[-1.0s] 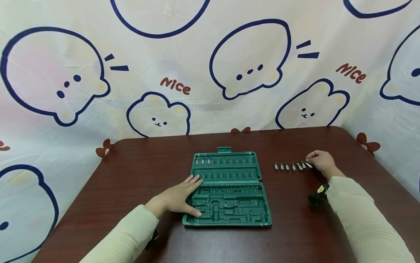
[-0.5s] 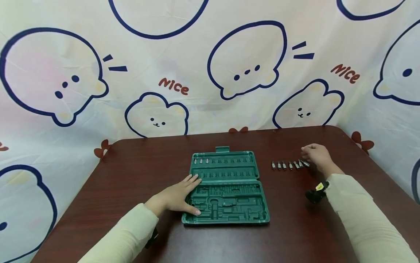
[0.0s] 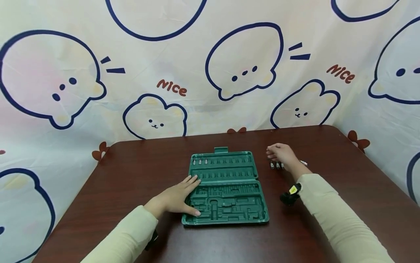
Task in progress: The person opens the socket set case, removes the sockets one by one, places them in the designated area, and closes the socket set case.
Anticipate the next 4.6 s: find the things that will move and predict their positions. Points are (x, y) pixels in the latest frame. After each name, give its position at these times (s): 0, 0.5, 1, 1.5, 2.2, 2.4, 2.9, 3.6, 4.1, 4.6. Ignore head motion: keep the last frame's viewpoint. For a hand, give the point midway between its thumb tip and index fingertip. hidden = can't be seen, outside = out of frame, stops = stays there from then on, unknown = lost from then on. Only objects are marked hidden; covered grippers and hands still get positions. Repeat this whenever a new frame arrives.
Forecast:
small silver bit socket: (206, 161) (206, 161) (206, 161) (206, 161) (206, 161) (206, 161) (211, 153) (254, 152) (293, 149) (311, 157)
right hand: (264, 147) (228, 151) (209, 153) (205, 159) (201, 157) (202, 156) (208, 148) (250, 147) (289, 144) (307, 152)

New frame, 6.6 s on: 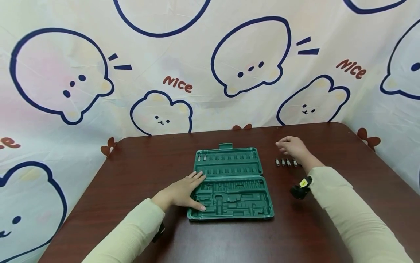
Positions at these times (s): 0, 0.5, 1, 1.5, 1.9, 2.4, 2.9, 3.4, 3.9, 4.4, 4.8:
small silver bit socket: (205, 158) (205, 158) (205, 158) (205, 158) (205, 158) (205, 157) (208, 150) (233, 149) (267, 146) (306, 149) (322, 153)
right hand: (273, 143) (235, 147) (213, 150) (203, 153) (202, 156) (200, 153) (205, 145) (229, 144) (264, 141) (303, 144) (317, 148)

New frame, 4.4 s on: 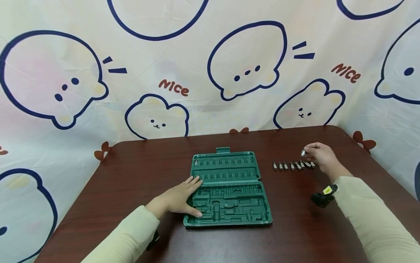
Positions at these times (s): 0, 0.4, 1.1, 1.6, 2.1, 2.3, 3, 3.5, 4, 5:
small silver bit socket: (303, 153) (319, 157) (316, 162) stops
right hand: (300, 148) (314, 151) (311, 158) (311, 159) (309, 152) (297, 149) (240, 151) (214, 156) (198, 155) (191, 158)

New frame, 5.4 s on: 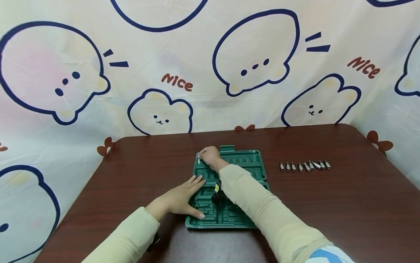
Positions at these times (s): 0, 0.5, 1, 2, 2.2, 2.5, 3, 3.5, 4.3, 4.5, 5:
small silver bit socket: (199, 159) (203, 153) (228, 150) (319, 156) (330, 159) (337, 165) (333, 164) stops
right hand: (194, 156) (199, 148) (223, 144) (312, 149) (324, 152) (331, 157) (325, 157) (325, 159) (323, 154) (310, 149) (264, 148)

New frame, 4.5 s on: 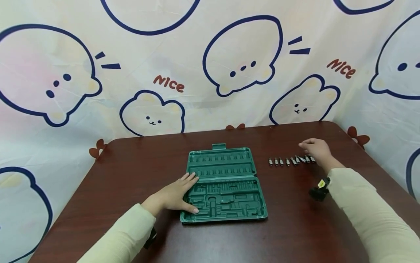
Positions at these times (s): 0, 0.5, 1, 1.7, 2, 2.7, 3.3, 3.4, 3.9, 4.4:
green socket set case: (222, 184) (222, 184) (223, 184) (223, 182) (222, 183) (225, 196) (223, 196) stops
right hand: (296, 144) (253, 145) (243, 151) (243, 142) (245, 146) (252, 170) (247, 204) stops

